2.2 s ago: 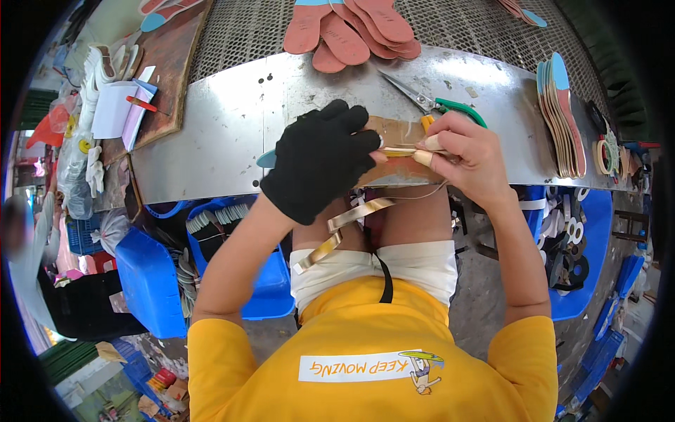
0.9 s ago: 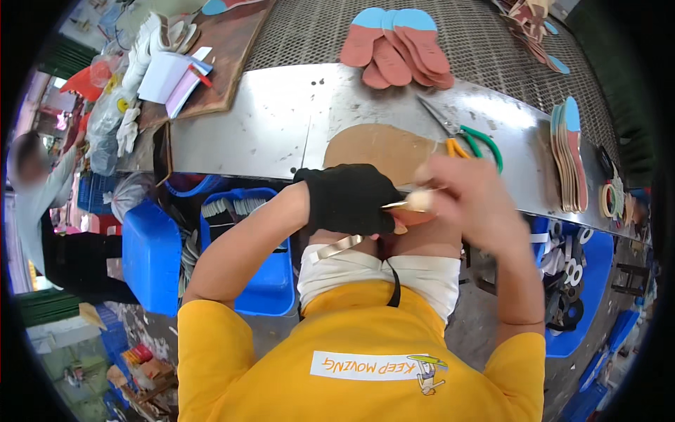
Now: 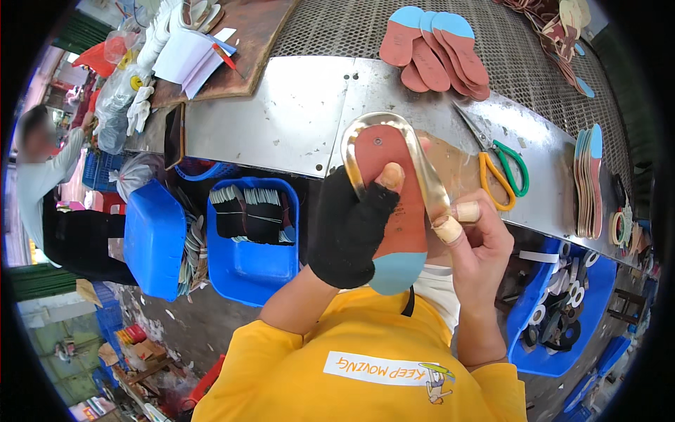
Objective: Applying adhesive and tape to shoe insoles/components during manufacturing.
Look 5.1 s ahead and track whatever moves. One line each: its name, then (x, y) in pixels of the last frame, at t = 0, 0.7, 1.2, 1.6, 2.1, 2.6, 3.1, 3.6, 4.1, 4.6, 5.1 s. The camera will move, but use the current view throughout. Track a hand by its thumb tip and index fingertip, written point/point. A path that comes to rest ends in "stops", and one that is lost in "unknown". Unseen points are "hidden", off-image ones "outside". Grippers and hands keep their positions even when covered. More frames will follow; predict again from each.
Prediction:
red and blue insole: (392, 206) (396, 176) (355, 172) (361, 224) (368, 192) (373, 190) (393, 177) (423, 165) (427, 214) (420, 224) (427, 245)
gold tape strip: (413, 142) (417, 115) (345, 118) (377, 186) (353, 150) (356, 143) (391, 127) (445, 120) (464, 195) (462, 207) (466, 228)
scissors with green and yellow handles: (493, 158) (493, 158) (493, 158) (491, 155) (478, 240) (447, 247) (499, 149) stops
left hand: (394, 171)/(396, 145) (419, 170)/(425, 142) (393, 164)/(395, 154) (366, 183)/(389, 192) (341, 151)/(364, 154) (366, 153)/(384, 154) (426, 169)/(436, 170) (434, 186)/(427, 190) (444, 211)/(441, 202) (443, 224)/(439, 217) (442, 251)/(452, 248)
right hand: (439, 219)/(444, 216) (426, 184)/(425, 176) (432, 200)/(431, 202) (502, 172)/(509, 160) (454, 280)/(474, 233) (424, 265)/(455, 246) (454, 199)/(463, 207) (460, 182)/(459, 182) (467, 176)/(475, 188) (463, 160)/(472, 157) (484, 163)/(459, 169)

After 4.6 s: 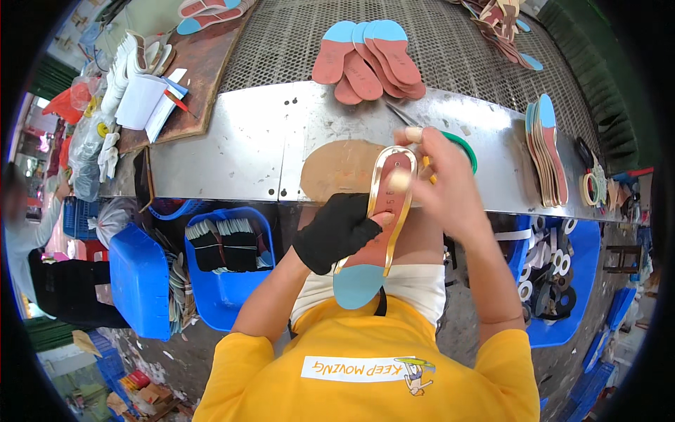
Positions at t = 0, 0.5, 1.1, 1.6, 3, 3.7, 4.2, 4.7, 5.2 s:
red and blue insole: (380, 227) (388, 245) (380, 189) (388, 175) (554, 144) stops
red and blue insole: (394, 53) (394, 53) (394, 53) (394, 53) (394, 53) (394, 53) (399, 49) (354, 126) (330, 156)
gold tape strip: (405, 203) (405, 221) (401, 176) (387, 157) hidden hidden hidden hidden hidden
gold tape strip: hidden hidden hidden hidden (397, 218) (364, 135) (369, 159) (319, 146) (391, 191)
left hand: (388, 222)/(385, 217) (389, 247)/(403, 243) (367, 193)/(372, 168) (382, 219)/(378, 203) (345, 176)/(386, 176) (370, 116)/(376, 118) (387, 105)/(388, 85) (299, 120)/(332, 138) (348, 178)/(358, 174)
right hand: (390, 159)/(401, 154) (403, 157)/(384, 169) (404, 166)/(402, 168) (407, 133)/(426, 103) (441, 163)/(443, 144) (448, 84)/(456, 78) (424, 34)/(443, 47) (405, 155)/(401, 134) (395, 158)/(380, 150)

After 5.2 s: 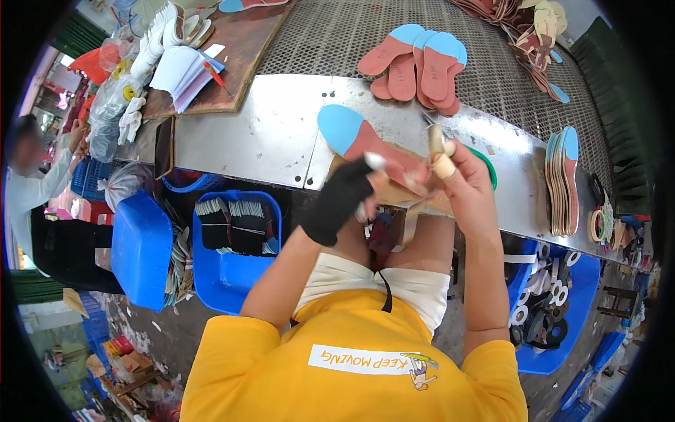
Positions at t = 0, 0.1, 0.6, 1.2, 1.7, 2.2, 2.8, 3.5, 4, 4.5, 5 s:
red and blue insole: (378, 151) (378, 151) (378, 151) (378, 151) (378, 151) (365, 155) (342, 155) (344, 156) (365, 159) (375, 165) (399, 175)
gold tape strip: (420, 195) (422, 181) (421, 197) (326, 170) (405, 223) (416, 196) (373, 148) (380, 151) (384, 150) (393, 164) (423, 174)
left hand: (380, 176)/(389, 174) (380, 161)/(379, 150) (394, 150)/(395, 128) (247, 67)/(254, 70) (359, 153)/(342, 114) (339, 154)/(340, 133) (347, 151)/(346, 136) (347, 155)/(346, 140) (349, 152)/(365, 142) (371, 163)/(384, 152) (395, 170)/(404, 157)
right hand: (429, 164)/(415, 155) (423, 164)/(413, 160) (420, 167)/(411, 165) (401, 266)/(400, 269) (425, 195)/(421, 189) (429, 191)/(428, 182) (378, 148)/(379, 139) (370, 150)/(370, 139) (397, 160)/(401, 158) (397, 168)/(405, 167) (439, 177)/(439, 172)

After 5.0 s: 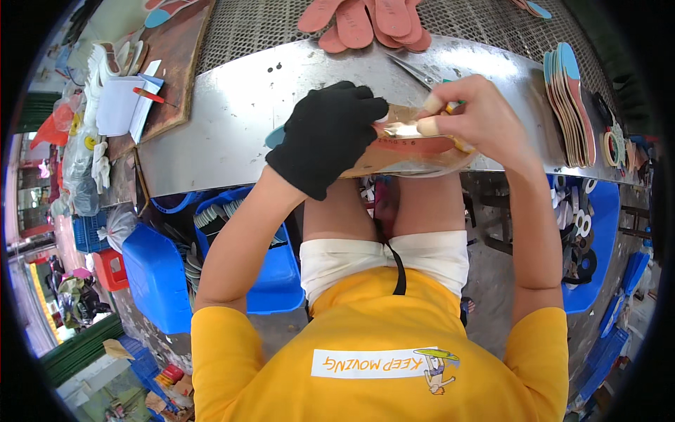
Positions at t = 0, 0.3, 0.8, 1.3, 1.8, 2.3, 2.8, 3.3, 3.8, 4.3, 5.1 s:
red and blue insole: (371, 142) (376, 143) (394, 189) (336, 212) (351, 184) (362, 156) (320, 164) (322, 192) (303, 247) (330, 262) (311, 205)
gold tape strip: (406, 130) (413, 140) (427, 171) (389, 146) (364, 111) (369, 83) (309, 96) (312, 135) (309, 188) (318, 192) (295, 128)
scissors with green and yellow handles: (438, 90) (438, 90) (438, 90) (438, 90) (438, 90) (438, 90) (438, 90) (438, 90) (463, 225) (420, 262) (481, 137)
left hand: (370, 133)/(377, 116) (378, 143)/(379, 127) (387, 200)/(381, 177) (372, 211)/(375, 201) (355, 139)/(358, 114) (366, 116)/(369, 90) (332, 125)/(356, 123) (346, 160)/(341, 134) (299, 193)/(316, 181) (322, 203)/(339, 190) (340, 161)/(350, 157)
right hand: (426, 129)/(426, 123) (439, 148)/(439, 137) (456, 156)/(460, 150) (463, 192)/(461, 181) (401, 184)/(412, 175) (401, 162)/(405, 156) (412, 171)/(409, 159) (456, 124)/(454, 106) (454, 227)/(458, 200) (415, 281)/(433, 256) (413, 198)/(410, 199)

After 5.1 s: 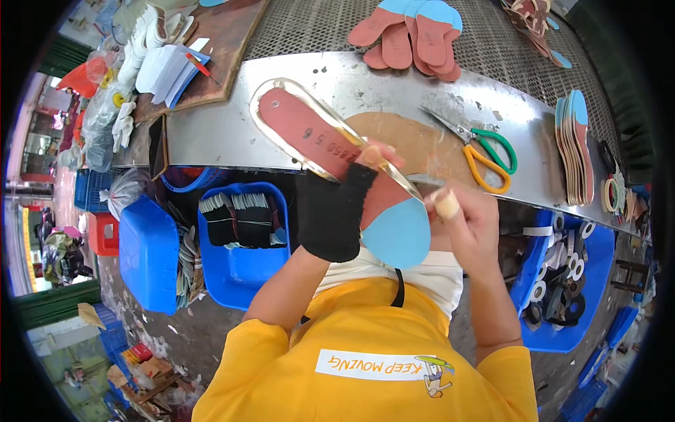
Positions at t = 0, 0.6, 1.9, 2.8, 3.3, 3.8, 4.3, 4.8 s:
red and blue insole: (350, 169) (374, 155) (408, 198) (417, 171) (409, 163) (414, 153) (405, 154) (484, 91)
gold tape strip: (335, 118) (384, 103) (441, 177) (429, 167) (432, 151) (408, 133) (394, 121) hidden
left hand: (370, 151)/(377, 152) (391, 137)/(386, 130) (425, 216)/(419, 193) (408, 161)/(397, 124) (399, 180)/(403, 151) (407, 194)/(400, 176) (393, 191)/(395, 172) (356, 151)/(390, 176)
right hand: (426, 195)/(423, 198) (405, 193)/(414, 192) (427, 124)/(430, 121) (445, 106)/(441, 111) (457, 96)/(448, 100) (411, 116)/(442, 71) (428, 115)/(439, 70) (505, 140)/(517, 117)

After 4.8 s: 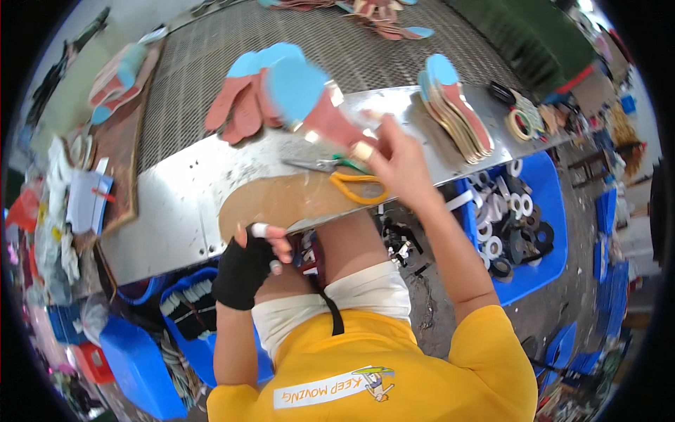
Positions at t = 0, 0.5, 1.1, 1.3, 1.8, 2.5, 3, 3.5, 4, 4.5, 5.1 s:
red and blue insole: (329, 116) (460, 99) stops
scissors with green and yellow handles: (343, 172) (343, 172) (343, 172) (343, 172) (343, 172) (348, 170) (274, 262) (284, 278) (286, 271) (322, 218) (341, 162)
roll of gold tape: hidden hidden (480, 264) (477, 255) (370, 245) (247, 207) (241, 206) (238, 213) (235, 220) (262, 231) (260, 210)
left hand: (234, 228)/(274, 233) (250, 227)/(263, 225) (265, 217)/(275, 219) (281, 219)/(290, 220) (358, 248)/(355, 212) (248, 222)/(228, 203) (243, 222)/(226, 212) (238, 229)/(225, 208) (234, 240)/(225, 216) (263, 256)/(256, 232) (268, 245)/(271, 227)
right hand: (359, 154)/(366, 124) (494, 128)/(501, 118) (486, 261)/(490, 257) (473, 258)/(479, 249) (414, 268)/(400, 238) (371, 173)/(373, 161) (355, 207)/(353, 196) (310, 280)/(296, 262) (308, 295)/(306, 281) (327, 228)/(328, 224) (301, 217)/(301, 208)

